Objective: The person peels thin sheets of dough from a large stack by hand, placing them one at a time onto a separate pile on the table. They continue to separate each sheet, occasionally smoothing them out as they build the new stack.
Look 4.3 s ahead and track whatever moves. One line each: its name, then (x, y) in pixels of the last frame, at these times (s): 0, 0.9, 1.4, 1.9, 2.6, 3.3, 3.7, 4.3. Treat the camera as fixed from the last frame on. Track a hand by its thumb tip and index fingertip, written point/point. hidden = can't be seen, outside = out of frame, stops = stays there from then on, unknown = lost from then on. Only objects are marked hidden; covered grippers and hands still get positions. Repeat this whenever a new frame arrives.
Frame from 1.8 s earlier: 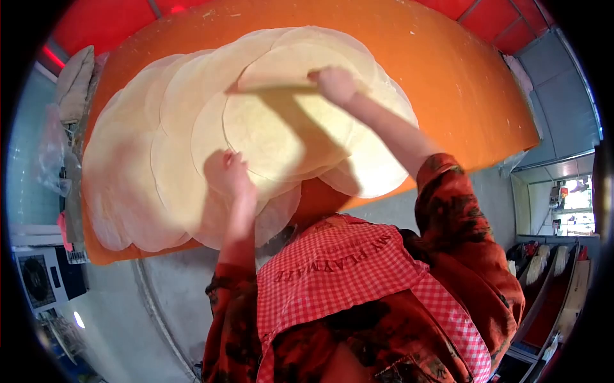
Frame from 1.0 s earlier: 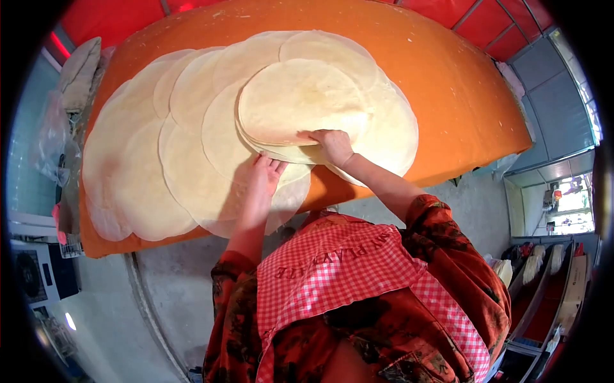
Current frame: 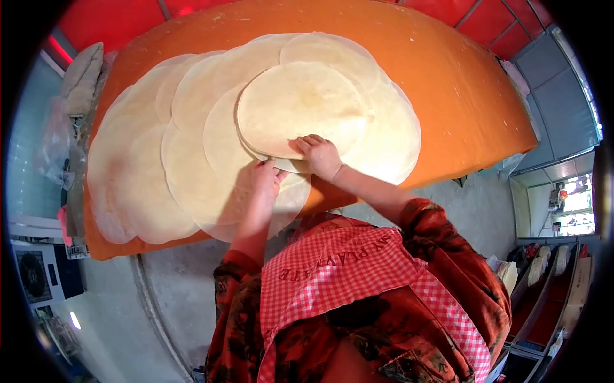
stack of round dough sheets: (302, 110) (310, 70) (341, 3) (336, 39) (316, 104) (306, 79) (297, 111) (298, 115)
left hand: (274, 158)/(272, 151) (268, 150)/(262, 145) (300, 104)/(296, 101) (280, 141)/(276, 140) (284, 139)/(286, 137) (292, 151)/(287, 144) (262, 168)/(258, 166) (268, 160)/(270, 154)
right hand: (303, 154)/(296, 142) (332, 38)/(329, 24) (359, 29)/(349, 24) (351, 45)/(343, 43) (316, 148)/(312, 134) (329, 75)/(322, 74) (303, 155)/(294, 150) (301, 171)/(300, 151)

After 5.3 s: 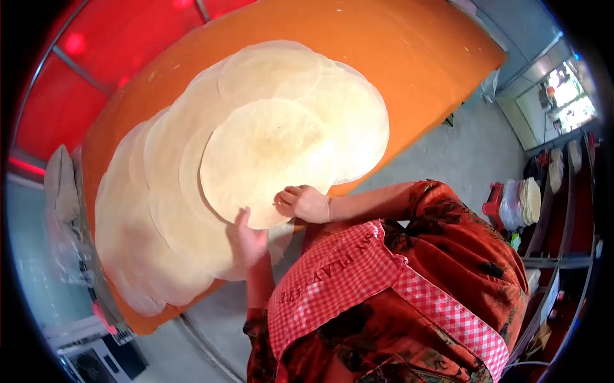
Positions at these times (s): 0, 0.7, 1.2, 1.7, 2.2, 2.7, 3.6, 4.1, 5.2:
stack of round dough sheets: (268, 163) (211, 256) (300, 116) (304, 126) (287, 137) (267, 148) (270, 135) (268, 143) (248, 161)
left hand: (251, 211)/(248, 202) (204, 213)/(228, 179) (253, 158)/(269, 142) (285, 167)/(286, 161) (264, 179)/(267, 173) (244, 197)/(243, 190) (258, 181)/(251, 175) (254, 188)/(248, 182) (225, 194)/(237, 185)
right hand: (290, 210)/(281, 204) (270, 226)/(265, 220) (311, 164)/(311, 158) (354, 78)/(358, 73) (328, 100)/(337, 85) (316, 173)/(293, 167) (313, 110)/(308, 108) (287, 96)/(297, 97) (255, 177)/(253, 169)

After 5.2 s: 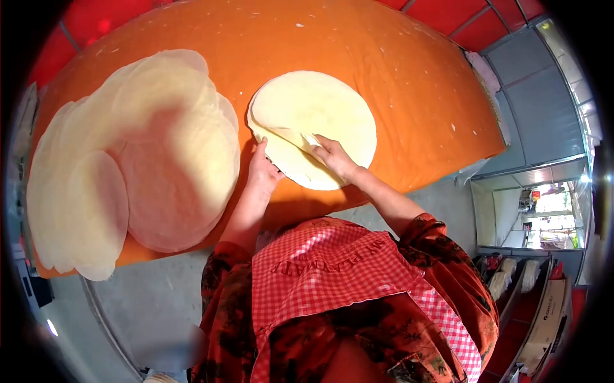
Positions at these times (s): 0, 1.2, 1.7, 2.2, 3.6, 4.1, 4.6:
stack of round dough sheets: (312, 129) (317, 131) (315, 130) (313, 129) (311, 131) (315, 134) (324, 138)
left hand: (265, 140)/(276, 141) (268, 142)/(264, 141) (263, 148)/(264, 147) (266, 149)/(265, 144) (260, 167)/(254, 160) (271, 168)/(270, 168) (283, 164)/(279, 162)
right hand: (313, 147)/(309, 138) (325, 141)/(317, 142) (293, 184)/(293, 155) (279, 162)/(284, 150) (290, 173)/(288, 159) (290, 177)/(290, 165) (368, 161)/(368, 163)

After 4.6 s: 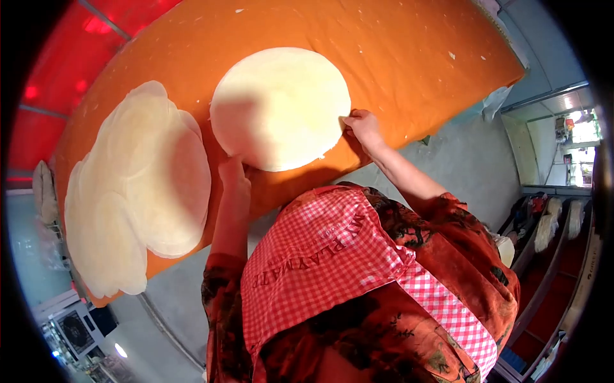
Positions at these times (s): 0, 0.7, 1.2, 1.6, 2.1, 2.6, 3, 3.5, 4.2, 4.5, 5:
stack of round dough sheets: (280, 109) (283, 106) (282, 114) (278, 118) (268, 120) (270, 130) (281, 126) (281, 127) (290, 119) stops
bunch of thin dough sheets: hidden hidden hidden hidden hidden hidden hidden hidden (120, 128) (120, 128) (117, 143)
left hand: (244, 150)/(243, 149) (269, 179)/(273, 173) (257, 166)/(258, 159) (242, 161)/(249, 155) (208, 162)/(223, 147) (238, 173)/(233, 160) (214, 147)/(223, 142) (229, 154)/(228, 150) (251, 156)/(242, 150) (207, 184)/(201, 178) (149, 244)/(146, 240)
right hand: (343, 117)/(346, 118) (334, 97)/(328, 100) (335, 123)/(334, 123) (333, 101)/(346, 108) (325, 118)/(322, 118) (309, 86)/(308, 88) (340, 94)/(336, 104) (332, 102)/(335, 109) (288, 123)/(288, 95) (216, 131)/(214, 112) (136, 174)/(127, 162)

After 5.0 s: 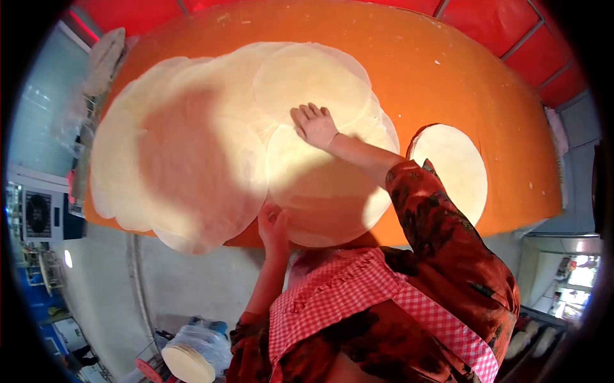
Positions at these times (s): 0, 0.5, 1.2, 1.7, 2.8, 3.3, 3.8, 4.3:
bunch of thin dough sheets: (312, 86) (317, 132) (332, 171) (317, 182) (317, 186) (323, 207) (280, 175) (198, 101)
left hand: (285, 212)/(276, 205) (280, 213)/(280, 205) (288, 219)/(292, 209) (264, 233)/(268, 231) (268, 230)/(271, 226) (285, 229)/(294, 227) (262, 246)/(268, 246) (173, 237)/(166, 230)
right hand: (298, 129)/(296, 110) (339, 172)/(321, 160) (318, 202)/(321, 190) (320, 227)/(316, 215) (312, 223)/(308, 214) (328, 243)/(320, 233) (314, 228)/(304, 215) (195, 105)/(194, 88)

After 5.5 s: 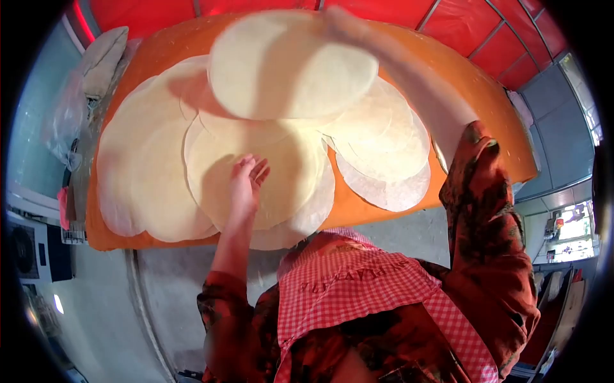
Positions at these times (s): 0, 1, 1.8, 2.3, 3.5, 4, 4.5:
bunch of thin dough sheets: (291, 65) (307, 76) (257, 89) (252, 90) (250, 161) (252, 157) (258, 178)
left hand: (251, 162)/(251, 157) (278, 102)/(279, 104) (226, 133)/(227, 133) (212, 123)/(225, 122) (229, 233)/(226, 228) (213, 219)/(213, 213) (251, 241)/(254, 236)
right hand: (316, 30)/(307, 30) (307, 117)/(306, 97) (266, 130)/(267, 124) (250, 127)/(248, 112) (257, 213)/(254, 204) (247, 196)/(249, 184) (279, 223)/(274, 217)

